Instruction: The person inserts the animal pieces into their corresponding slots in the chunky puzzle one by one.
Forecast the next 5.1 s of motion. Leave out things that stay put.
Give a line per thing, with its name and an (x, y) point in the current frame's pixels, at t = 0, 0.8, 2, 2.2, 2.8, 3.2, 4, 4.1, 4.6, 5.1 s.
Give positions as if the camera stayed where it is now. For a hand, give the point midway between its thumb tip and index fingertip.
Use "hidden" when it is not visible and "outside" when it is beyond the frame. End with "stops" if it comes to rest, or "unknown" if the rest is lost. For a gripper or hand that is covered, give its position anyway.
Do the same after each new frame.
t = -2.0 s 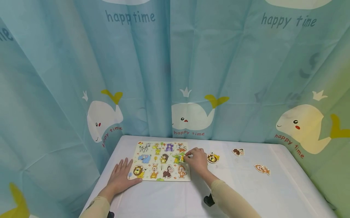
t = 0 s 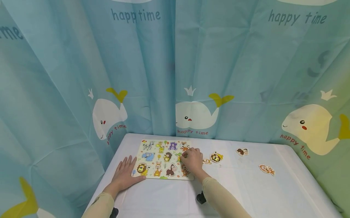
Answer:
right hand: (182, 158) (181, 159) (181, 159) (182, 158) (188, 155) (192, 154) (213, 153) (215, 153) (219, 153) (219, 158)

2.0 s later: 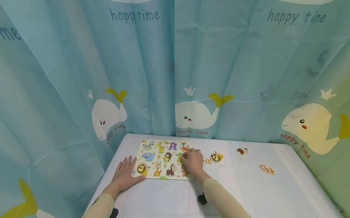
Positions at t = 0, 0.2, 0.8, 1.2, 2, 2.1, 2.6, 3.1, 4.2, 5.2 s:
right hand: (181, 159) (181, 158) (188, 155) (191, 154) (213, 152) (215, 153) (219, 153) (219, 157) stops

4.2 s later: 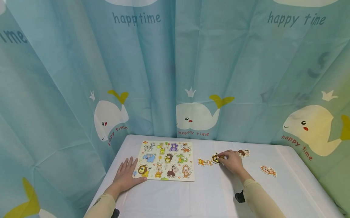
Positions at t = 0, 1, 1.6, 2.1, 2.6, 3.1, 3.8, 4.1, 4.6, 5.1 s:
lion puzzle piece: (217, 158) (217, 158) (216, 157) (209, 153) (194, 155) (173, 158) (154, 164) (149, 166) (145, 168) (143, 169)
right hand: (218, 159) (218, 159) (219, 158) (211, 155) (195, 156) (175, 159) (155, 164) (151, 166) (146, 169) (144, 170)

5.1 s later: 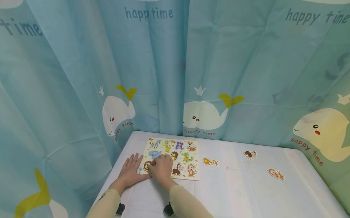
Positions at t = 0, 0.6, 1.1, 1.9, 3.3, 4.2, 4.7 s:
right hand: (149, 167) (149, 168) (149, 168) (149, 168) (168, 156) (198, 157) (210, 160)

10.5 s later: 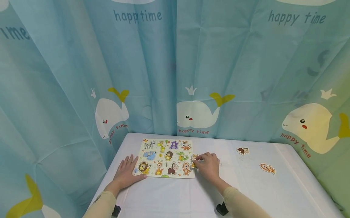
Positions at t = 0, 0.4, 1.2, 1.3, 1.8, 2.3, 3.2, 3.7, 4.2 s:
orange kangaroo puzzle piece: (195, 161) (181, 163) (165, 166) (164, 166) (160, 167) stops
right hand: (195, 162) (182, 163) (164, 165) (163, 166) (160, 168) stops

